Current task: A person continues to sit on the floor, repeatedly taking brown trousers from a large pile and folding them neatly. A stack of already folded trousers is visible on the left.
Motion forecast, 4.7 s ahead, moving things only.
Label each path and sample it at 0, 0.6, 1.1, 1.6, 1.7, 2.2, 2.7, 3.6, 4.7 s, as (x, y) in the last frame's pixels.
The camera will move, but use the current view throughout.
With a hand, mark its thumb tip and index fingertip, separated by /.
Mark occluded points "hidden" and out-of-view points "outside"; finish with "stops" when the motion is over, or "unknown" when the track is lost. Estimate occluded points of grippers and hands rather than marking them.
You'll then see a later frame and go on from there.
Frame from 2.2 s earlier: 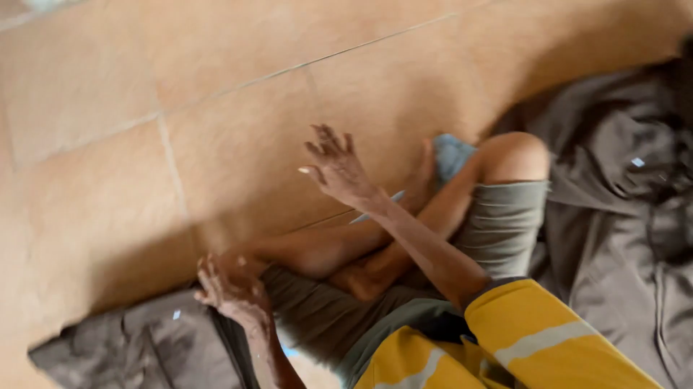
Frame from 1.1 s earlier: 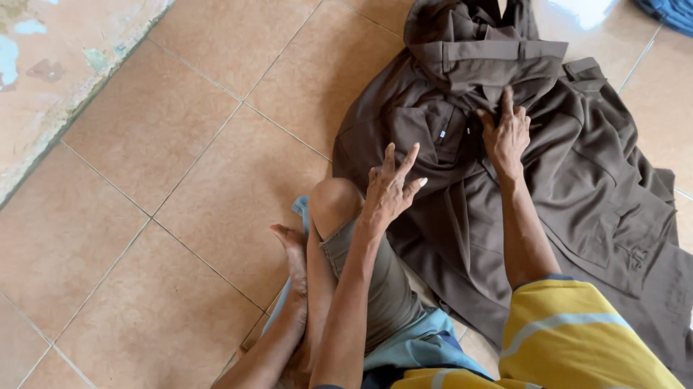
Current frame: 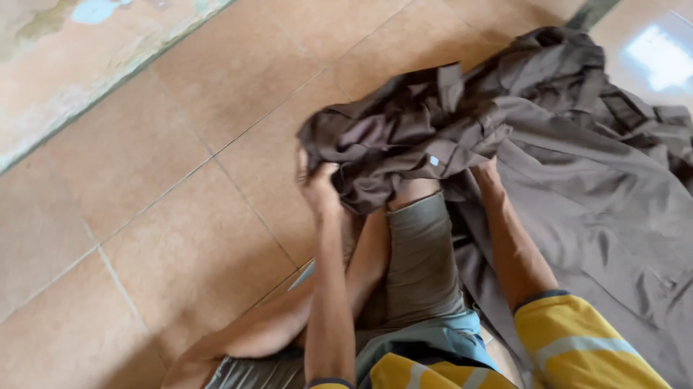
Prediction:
brown trousers: (417, 130) (358, 140) (338, 136) (329, 155) (321, 167) (357, 167) (370, 151) (295, 170) (327, 161)
left hand: (338, 160)/(313, 138) (270, 189)/(246, 192) (339, 185)/(314, 178) (303, 175)/(289, 186) (307, 178)/(283, 185) (334, 187)/(324, 176) (316, 150)/(268, 159) (266, 178)/(260, 190) (340, 181)/(325, 171)
right hand: (452, 133)/(483, 102) (416, 153)/(431, 109) (422, 109)/(425, 97) (364, 191)/(368, 174) (355, 227)/(352, 220) (390, 157)/(405, 144) (440, 142)/(465, 125) (362, 174)/(370, 153) (385, 167)/(386, 154)

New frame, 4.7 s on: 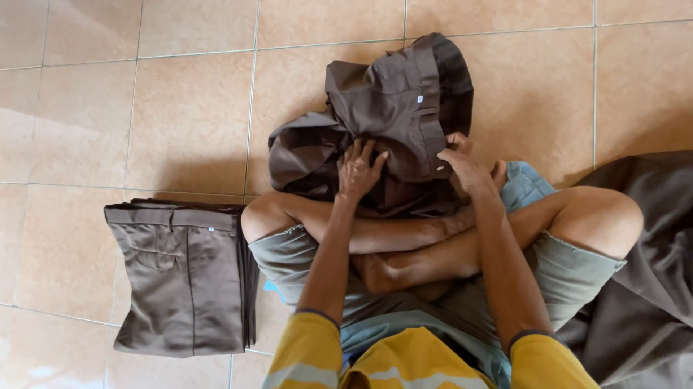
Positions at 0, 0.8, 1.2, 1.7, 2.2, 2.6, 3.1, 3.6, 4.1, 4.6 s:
brown trousers: (379, 130) (370, 128) (351, 142) (352, 139) (367, 137) (375, 122) (370, 125) (321, 133) (348, 122) (378, 123)
left hand: (388, 154)/(373, 140) (418, 138)/(420, 119) (245, 121)/(259, 127) (256, 144)/(270, 150) (319, 73)/(315, 60) (446, 126)/(452, 117) (443, 136)/(452, 125) (241, 122)/(236, 129) (233, 93)/(235, 101) (214, 124)/(219, 129)
right hand: (439, 149)/(443, 136) (427, 142)/(422, 127) (415, 150)/(427, 153) (406, 210)/(394, 200) (450, 147)/(453, 158) (465, 149)/(466, 134) (455, 149)/(456, 144) (372, 202)/(373, 165) (495, 117)/(513, 94) (417, 173)/(413, 170)

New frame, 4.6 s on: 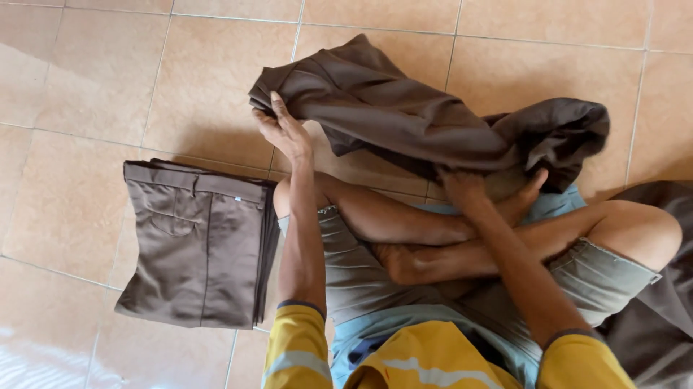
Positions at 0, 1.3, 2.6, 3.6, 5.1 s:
brown trousers: (428, 119) (482, 125) (464, 119) (471, 124) (488, 122)
left hand: (269, 95)/(270, 101) (281, 124)/(273, 134) (275, 120)/(266, 126) (279, 121)/(268, 137) (428, 130)/(404, 93)
right hand: (451, 175)/(446, 171) (525, 152)/(541, 142) (480, 186)/(481, 168) (499, 180)/(497, 177) (530, 113)/(523, 109)

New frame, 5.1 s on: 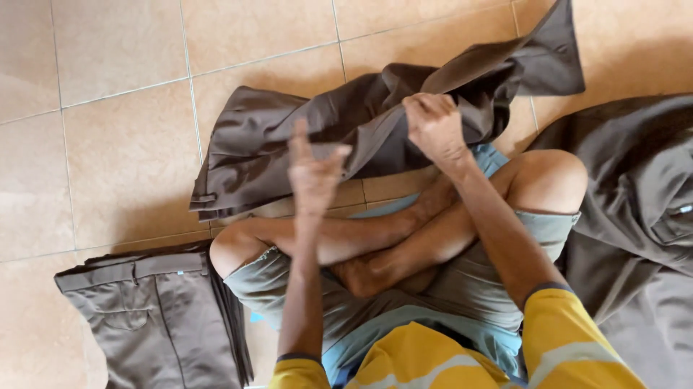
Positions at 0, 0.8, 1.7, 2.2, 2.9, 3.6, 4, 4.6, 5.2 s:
brown trousers: (379, 124) (323, 143) (325, 143) (326, 143) (306, 149) (306, 152) (310, 150) (307, 82) (325, 130)
left hand: (330, 147)/(291, 123) (262, 174)/(256, 169) (256, 175)/(252, 170) (256, 176)/(250, 172) (257, 177)/(254, 178) (256, 176)/(253, 174) (269, 170)/(263, 164) (233, 109)/(219, 87) (305, 164)/(280, 144)
right hand: (412, 104)/(405, 103) (398, 138)/(400, 109) (430, 147)/(421, 131) (463, 101)/(457, 108) (424, 113)/(425, 114) (366, 115)/(373, 110) (456, 122)/(444, 118) (460, 61)/(452, 46) (453, 119)/(463, 107)

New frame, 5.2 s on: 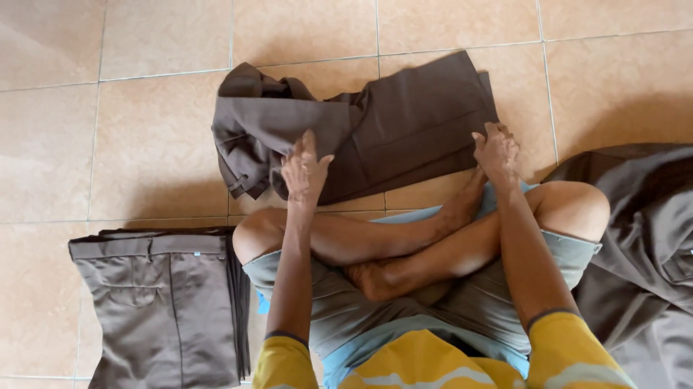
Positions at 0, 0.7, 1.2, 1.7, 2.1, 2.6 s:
brown trousers: (352, 132) (353, 126) (343, 134) (336, 131) (347, 132) (318, 132)
left hand: (330, 162)/(308, 139) (344, 163)/(308, 132) (340, 176)/(304, 140) (332, 171)/(308, 140) (341, 167)/(319, 140) (356, 184)/(341, 149)
right hand: (475, 137)/(485, 127) (510, 136)/(520, 125) (485, 142)/(506, 137) (475, 138)/(484, 143) (498, 144)/(502, 137) (427, 125)/(431, 120)

